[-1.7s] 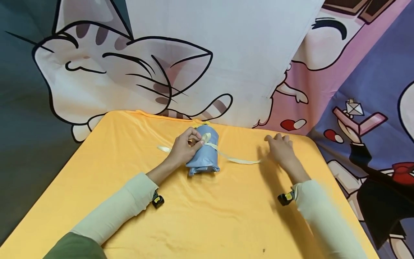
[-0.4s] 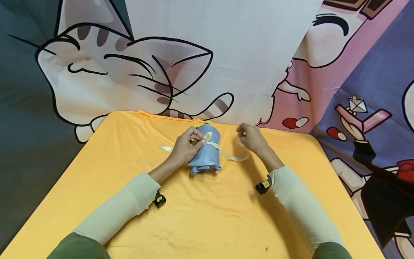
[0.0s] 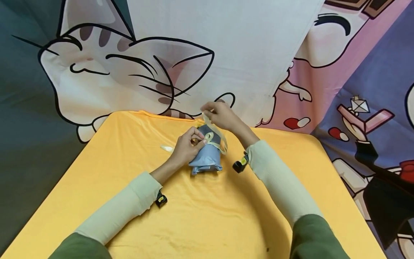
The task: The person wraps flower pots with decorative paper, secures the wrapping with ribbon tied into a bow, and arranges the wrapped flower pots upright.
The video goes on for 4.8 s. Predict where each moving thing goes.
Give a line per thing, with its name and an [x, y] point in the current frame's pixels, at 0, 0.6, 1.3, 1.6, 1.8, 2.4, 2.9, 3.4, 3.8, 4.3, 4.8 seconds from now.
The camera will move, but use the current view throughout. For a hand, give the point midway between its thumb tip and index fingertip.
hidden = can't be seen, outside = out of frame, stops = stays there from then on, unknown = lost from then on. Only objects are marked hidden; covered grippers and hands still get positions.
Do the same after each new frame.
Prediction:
cream ribbon: [213, 140] [213, 140] [211, 140] [210, 138] [210, 138] [209, 138] [206, 140] stops
left hand: [204, 139] [204, 139] [204, 139] [204, 139] [204, 139] [203, 138] [200, 129] [196, 126] [183, 121] [176, 113] [195, 148]
right hand: [201, 111] [200, 116] [210, 127] [207, 136] stops

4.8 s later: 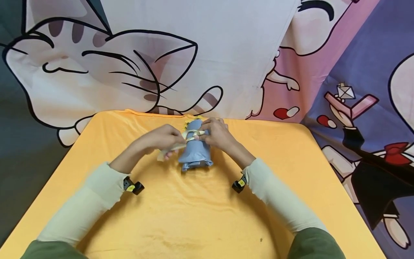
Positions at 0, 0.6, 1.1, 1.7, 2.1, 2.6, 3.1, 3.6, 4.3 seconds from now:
left hand: [183, 146] [234, 177] [243, 168] [203, 132] [196, 131] [199, 134] [194, 131] [193, 136] [194, 136]

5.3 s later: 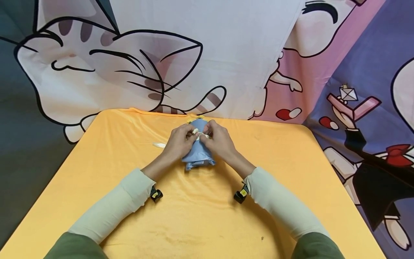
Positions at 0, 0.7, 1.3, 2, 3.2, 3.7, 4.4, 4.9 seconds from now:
left hand: [198, 134] [198, 135] [198, 135] [196, 133] [190, 133] [187, 136] [186, 138] [194, 142]
right hand: [202, 134] [199, 132] [199, 132] [207, 131] [218, 135] [218, 138] [220, 140] [206, 144]

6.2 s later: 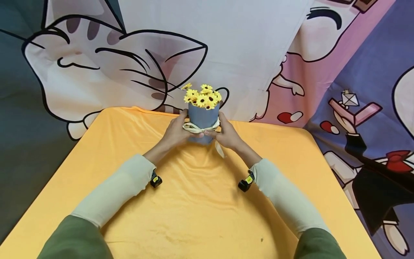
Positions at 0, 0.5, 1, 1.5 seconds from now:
cream ribbon: [202, 129] [201, 138] stops

